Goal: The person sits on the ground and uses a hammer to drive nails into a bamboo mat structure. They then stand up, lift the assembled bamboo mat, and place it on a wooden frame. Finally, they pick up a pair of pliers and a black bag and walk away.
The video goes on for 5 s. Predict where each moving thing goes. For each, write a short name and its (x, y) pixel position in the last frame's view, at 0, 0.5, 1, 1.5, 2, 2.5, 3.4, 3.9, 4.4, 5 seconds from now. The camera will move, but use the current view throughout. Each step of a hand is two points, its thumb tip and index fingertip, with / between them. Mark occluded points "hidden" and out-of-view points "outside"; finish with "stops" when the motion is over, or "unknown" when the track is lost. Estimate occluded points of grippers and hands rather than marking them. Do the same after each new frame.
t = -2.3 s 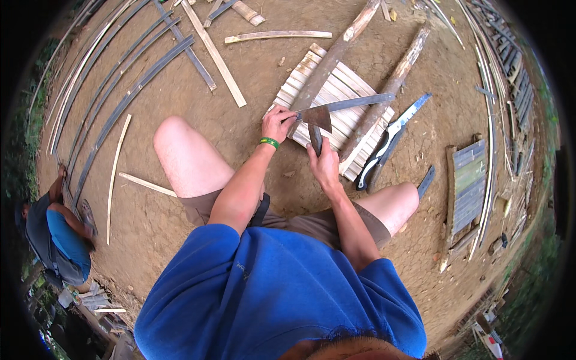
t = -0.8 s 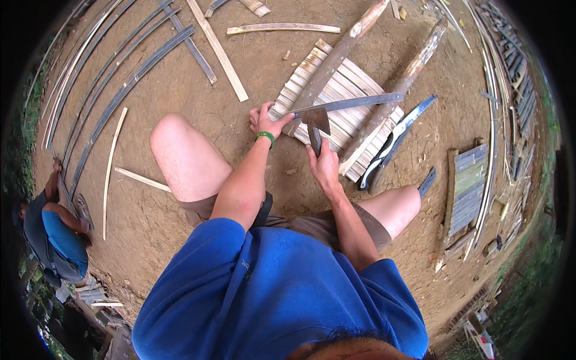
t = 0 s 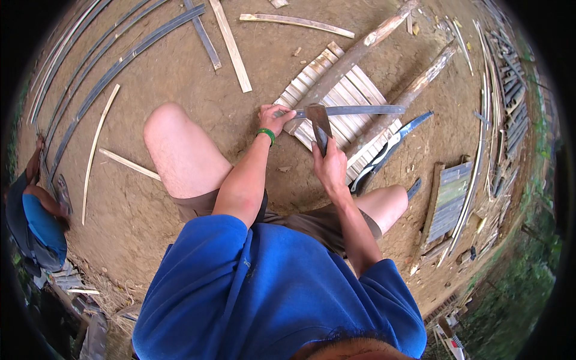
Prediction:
hatchet with dark handle: (320, 129) (319, 133) (313, 132) (317, 129) (315, 135) (325, 133) (307, 127) (320, 129) (315, 120) (310, 123)
left hand: (295, 114)/(289, 112) (296, 114)/(290, 112) (296, 112)/(289, 110) (295, 111)/(288, 109) (296, 112)/(289, 110) (298, 115)/(291, 110) (290, 121)/(282, 130) stops
right hand: (315, 146)/(326, 139) (311, 141)/(321, 134) (311, 143)/(319, 138) (310, 138)/(315, 137) (310, 144)/(317, 142) (315, 144)/(324, 137) (305, 141)/(314, 136) (310, 137)/(319, 134) (309, 133)/(319, 130) (311, 138)/(321, 134)

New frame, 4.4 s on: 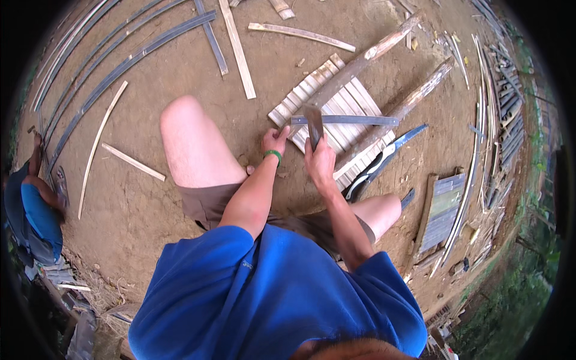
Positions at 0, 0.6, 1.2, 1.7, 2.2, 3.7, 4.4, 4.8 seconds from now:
hatchet with dark handle: (315, 128) (310, 131) (377, 127) (406, 188) (395, 191) stops
dark bamboo slat seat panel on two poles: (335, 115) (335, 115) (335, 115) (335, 115) (337, 117) (517, 153) (443, 359) (453, 350)
short dark bamboo strip: (345, 119) (345, 119) (345, 119) (345, 119) (361, 118) hidden hidden hidden
left hand: (289, 124)/(280, 132) (291, 126)/(283, 135) (284, 124)/(274, 127) (284, 123)/(273, 119) (323, 134)/(322, 118) unknown
right hand: (308, 140)/(318, 137) (309, 145)/(319, 142) (360, 137)/(365, 143) (402, 191)/(402, 198) (344, 149)/(359, 156) (468, 347)/(442, 336) outside outside

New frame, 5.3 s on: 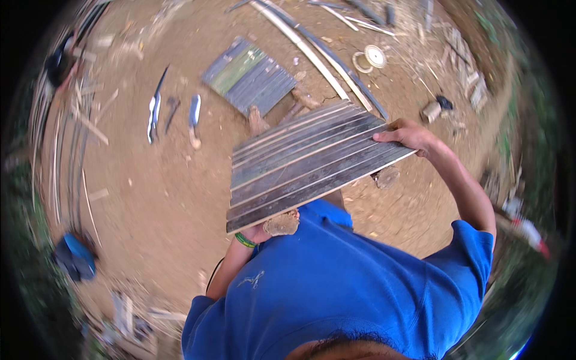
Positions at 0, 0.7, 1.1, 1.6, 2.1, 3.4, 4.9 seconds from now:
dark bamboo slat seat panel on two poles: (306, 162) (357, 173) (368, 174) (352, 144) (352, 138) (366, 147) (312, 71)
left hand: (251, 197)/(287, 191) (340, 214)/(354, 200) (349, 218)/(361, 201) (324, 203)/(332, 184) (328, 209)/(326, 183) (361, 203)/(336, 201) (301, 123)/(279, 108)
right hand: (374, 138)/(379, 140) (400, 149)/(396, 142) (406, 144)/(402, 140) (407, 101)/(391, 96) (420, 106)/(395, 96) (420, 113)/(408, 111) (321, 61)/(308, 43)

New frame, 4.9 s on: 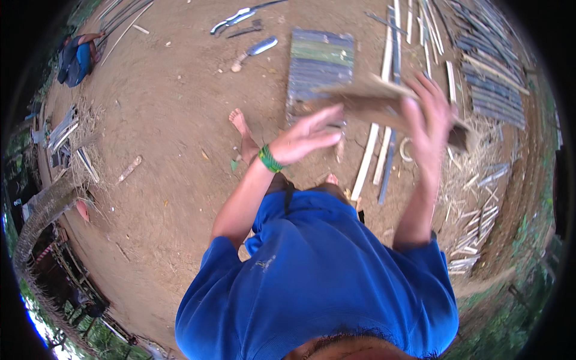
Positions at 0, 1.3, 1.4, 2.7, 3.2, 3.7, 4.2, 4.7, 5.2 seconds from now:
hatchet with dark handle: (248, 30) (251, 30) (249, 32) (281, 112) (286, 128) (277, 118) (195, 133) (307, 167) (411, 201)
dark bamboo slat seat panel on two poles: (387, 106) (417, 135) (410, 123) hidden hidden (375, 139) (335, 119) (380, 141) (394, 137)
left hand: (334, 130)/(330, 103) (249, 43)/(246, 44) (250, 46)/(248, 51) (292, 132)/(286, 129) (299, 144)/(294, 144) (288, 133)/(283, 131) (220, 140)/(223, 143) (299, 181)/(293, 173) (362, 138)/(369, 95)
right hand: (406, 103)/(411, 82) (328, 136)/(337, 142) (349, 126)/(361, 134) unknown

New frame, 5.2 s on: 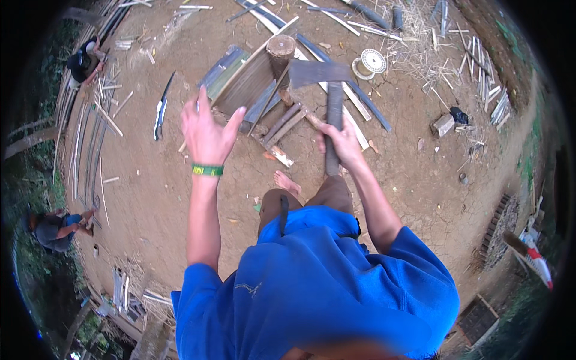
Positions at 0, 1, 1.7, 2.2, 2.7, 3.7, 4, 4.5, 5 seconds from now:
hatchet with dark handle: (333, 101) (294, 88) (318, 88) (335, 128) (386, 142) stops
dark bamboo slat seat panel on two poles: (248, 85) (226, 128) (237, 140) (233, 95) (235, 85) (280, 97) (256, 121) (283, 123) (326, 178)
green and gray bamboo slat backrest frame: (225, 72) (225, 72) (225, 72) (225, 72) (225, 72) (225, 72) (225, 72) (225, 72) (237, 71)
short dark bamboo strip: (268, 99) hidden hidden (233, 130) (218, 108) hidden hidden hidden hidden
left hand: (239, 111)/(205, 89) (179, 165)/(158, 152) (186, 170)/(174, 164) (196, 134)/(169, 128) (179, 120)/(174, 99) (237, 132)/(231, 103) (165, 153)/(161, 145) (190, 108)/(185, 107) (218, 77)/(212, 77)
right hand: (318, 125)/(322, 116) (297, 100)/(299, 94) (307, 100)/(311, 99) (338, 138)/(340, 137) (376, 145)/(383, 142) (239, 99)/(250, 87) (256, 108)/(259, 98) (275, 141)/(315, 126) (301, 187)/(330, 208)

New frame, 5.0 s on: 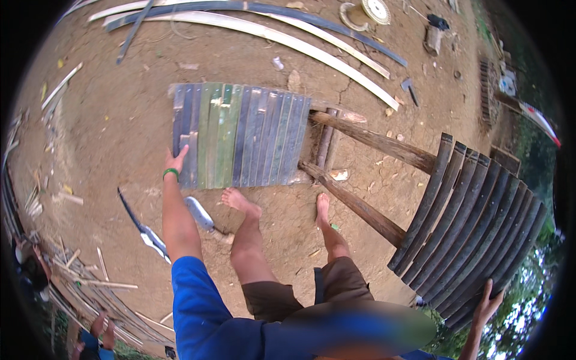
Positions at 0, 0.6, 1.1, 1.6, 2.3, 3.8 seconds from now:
dark bamboo slat seat panel on two poles: (464, 225) (457, 207) (433, 182) (415, 171) (400, 169) (375, 157)
green and gray bamboo slat backrest frame: (243, 135) (291, 160) (468, 229) (493, 232) (490, 228) (373, 192)
left hand: (186, 146)/(171, 149) (213, 168)/(199, 184) (435, 252)/(431, 243) (476, 245)/(475, 255) (477, 235)/(478, 237) (278, 179)/(227, 195)
right hand: (491, 281)/(500, 275) (481, 239)/(484, 234) (450, 196)/(448, 192) (427, 183)/(424, 178) (415, 176)/(411, 179) (396, 169)/(395, 172)

